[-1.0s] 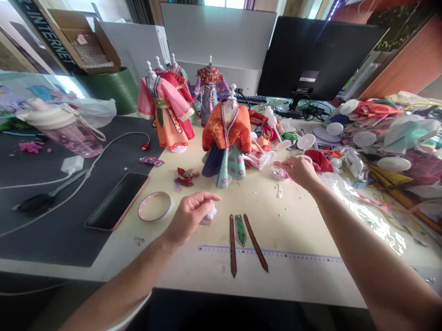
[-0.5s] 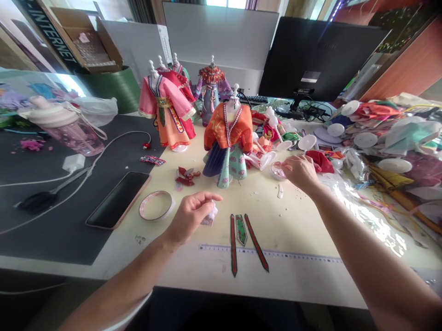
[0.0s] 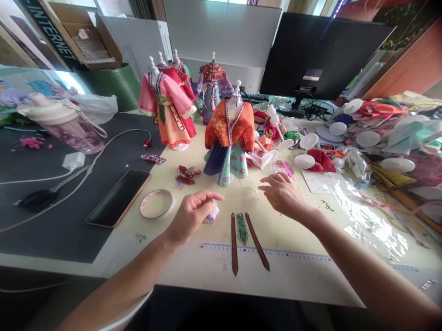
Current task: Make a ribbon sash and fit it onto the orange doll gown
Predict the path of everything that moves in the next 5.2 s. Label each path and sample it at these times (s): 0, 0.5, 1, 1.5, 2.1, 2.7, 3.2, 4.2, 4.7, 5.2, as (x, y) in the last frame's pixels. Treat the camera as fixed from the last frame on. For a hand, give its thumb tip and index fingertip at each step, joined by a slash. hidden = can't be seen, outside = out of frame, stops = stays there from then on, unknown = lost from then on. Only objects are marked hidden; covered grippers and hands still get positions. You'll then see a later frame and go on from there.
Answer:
patterned ribbon waistband: (211, 214) (212, 215) (211, 214) (213, 221) (227, 235) (241, 235) (242, 234) (237, 232) (235, 233) (232, 225)
left hand: (215, 202)/(222, 201) (216, 202)/(222, 201) (216, 202)/(222, 201) (221, 206)/(228, 200) (229, 221)/(235, 214) (236, 238)/(233, 252) (231, 230)/(227, 241) (249, 228)/(248, 228) (235, 222)/(234, 226) (230, 220)/(226, 222)
right hand: (267, 189)/(258, 190) (271, 189)/(260, 187) (287, 163)/(284, 166) (252, 194)/(250, 191) (243, 225)/(236, 229) (262, 230)/(266, 254) (265, 232)/(265, 241) (255, 205)/(244, 201) (239, 237)/(242, 242) (243, 236)/(245, 238)

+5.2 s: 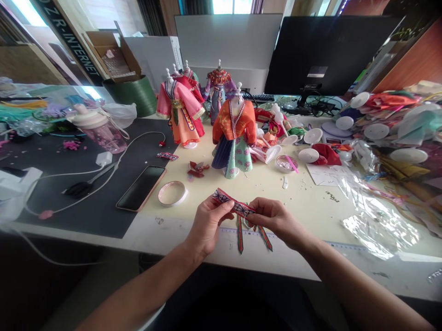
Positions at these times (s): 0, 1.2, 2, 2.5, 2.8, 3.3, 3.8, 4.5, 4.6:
patterned ribbon waistband: (237, 206) (247, 199) (247, 200) (247, 201) (247, 201) (246, 202) (251, 199) stops
left hand: (235, 201)/(231, 203) (233, 197)/(235, 185) (231, 198)/(236, 187) (231, 198)/(236, 187) (231, 198)/(236, 187) (230, 199)/(235, 186) (249, 219)/(253, 201) (253, 233)/(254, 206) (252, 232)/(253, 205)
right hand: (246, 214)/(249, 218) (258, 197)/(258, 195) (257, 197)/(257, 195) (258, 197)/(257, 195) (258, 197)/(257, 195) (257, 198)/(256, 192) (257, 198)/(256, 192) (255, 209)/(249, 207) (256, 209)/(250, 208)

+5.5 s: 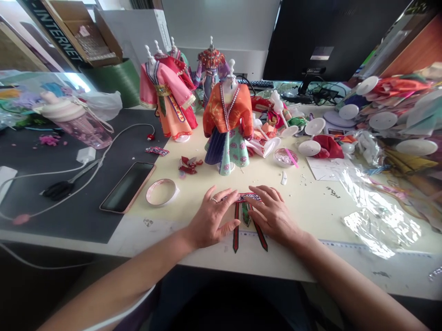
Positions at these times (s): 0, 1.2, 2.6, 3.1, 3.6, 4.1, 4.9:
patterned ribbon waistband: (245, 197) (247, 195) (244, 195) (237, 191) (234, 173) (226, 174) hidden
red ribbon strip with green edges: (236, 226) (243, 217) (229, 224) (223, 216) (209, 191) (212, 192) hidden
red ribbon strip with green edges: (259, 229) (256, 219) (252, 215) (246, 211) (233, 191) (233, 200) (250, 152)
short green pointed ribbon: (246, 213) (253, 208) (243, 208) (231, 207) (217, 188) (217, 197) hidden
left hand: (238, 221)/(241, 192) (235, 191)/(234, 195) (231, 195)/(237, 187) (228, 188)/(227, 189) (217, 165)/(220, 168) (217, 167)/(219, 171) (203, 100)/(209, 89)
right hand: (252, 210)/(244, 199) (261, 196)/(258, 193) (257, 195)/(253, 190) (254, 189)/(249, 191) (245, 182)/(238, 165) (230, 177)/(226, 181) (250, 126)/(243, 130)

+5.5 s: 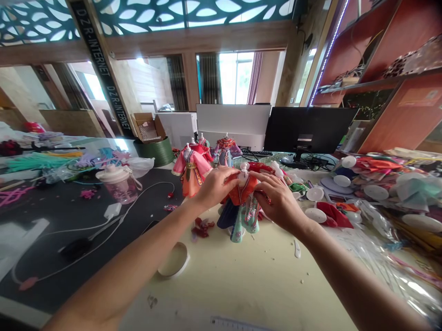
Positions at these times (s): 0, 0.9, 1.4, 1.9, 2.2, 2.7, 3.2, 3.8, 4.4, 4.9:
patterned ribbon waistband: hidden hidden hidden hidden (257, 212) (245, 238) (243, 233) (237, 205) (239, 201) (240, 200)
red ribbon strip with green edges: hidden hidden hidden hidden hidden (238, 257) (232, 243) (231, 220) (233, 216) (234, 214)
red ribbon strip with green edges: hidden hidden hidden hidden (261, 238) (259, 259) (247, 252) (245, 222) (244, 216) (244, 215)
short green pointed ribbon: hidden hidden hidden hidden hidden (249, 254) (240, 245) (238, 218) (238, 213) (239, 211)
left hand: (242, 179)/(242, 172) (234, 201)/(232, 212) (236, 202)/(230, 207) (229, 202)/(227, 207) (248, 230)/(239, 218) (241, 239)/(241, 240) (233, 228)/(234, 228) (228, 204)/(229, 201) (229, 198)/(229, 196) (229, 195)/(228, 195)
right hand: (257, 192)/(250, 193) (255, 194)/(247, 194) (254, 194)/(247, 195) (255, 195)/(248, 196) (260, 212)/(256, 216) (252, 237)/(251, 243) (252, 235)/(256, 238) (251, 207)/(250, 207) (249, 201)/(249, 202) (250, 198)/(251, 200)

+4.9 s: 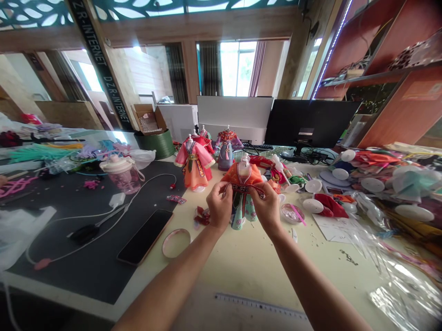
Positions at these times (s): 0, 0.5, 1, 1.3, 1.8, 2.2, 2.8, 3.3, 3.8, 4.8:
patterned ribbon waistband: (241, 188) (241, 187) (241, 187) (241, 187) (241, 187) (242, 186) (242, 186) (244, 188) (242, 191) (245, 198)
red ribbon strip with green edges: (244, 203) (245, 202) (245, 202) (246, 201) (246, 201) (247, 201) (247, 201) (248, 202) (249, 206) (247, 217)
short green pointed ribbon: (240, 200) (240, 199) (240, 199) (240, 199) (240, 198) (241, 198) (241, 198) (241, 199) (239, 203) (240, 210)
orange doll gown on mannequin: (242, 189) (242, 189) (242, 189) (242, 189) (242, 189) (242, 189) (242, 189) (243, 189) (242, 192) (246, 200)
left hand: (230, 184)/(230, 184) (231, 184)/(231, 184) (232, 185)/(232, 185) (233, 184)/(232, 185) (232, 184)/(231, 184) (229, 185)/(230, 182) (231, 182)/(228, 175) (234, 182)/(230, 172) (238, 183)/(235, 171) (247, 185)/(244, 174)
right hand: (251, 187)/(252, 189) (252, 186)/(252, 187) (253, 185)/(252, 186) (253, 184)/(252, 185) (254, 183)/(252, 184) (254, 183)/(252, 183) (253, 182)/(249, 180) (251, 181)/(247, 181) (250, 183)/(247, 187) (254, 190)/(250, 193)

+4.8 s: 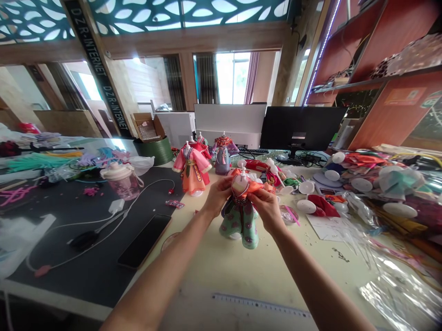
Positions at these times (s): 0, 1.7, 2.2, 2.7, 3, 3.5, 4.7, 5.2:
orange doll gown on mannequin: (241, 202) (240, 205) (241, 205) (241, 202) (233, 208) stops
right hand: (247, 192)/(244, 195) (244, 197)/(246, 191) (246, 196)/(246, 193) (242, 199)/(239, 198) (240, 200)/(238, 201) (239, 201)/(237, 202) (238, 200)/(238, 203) (248, 202)/(244, 203)

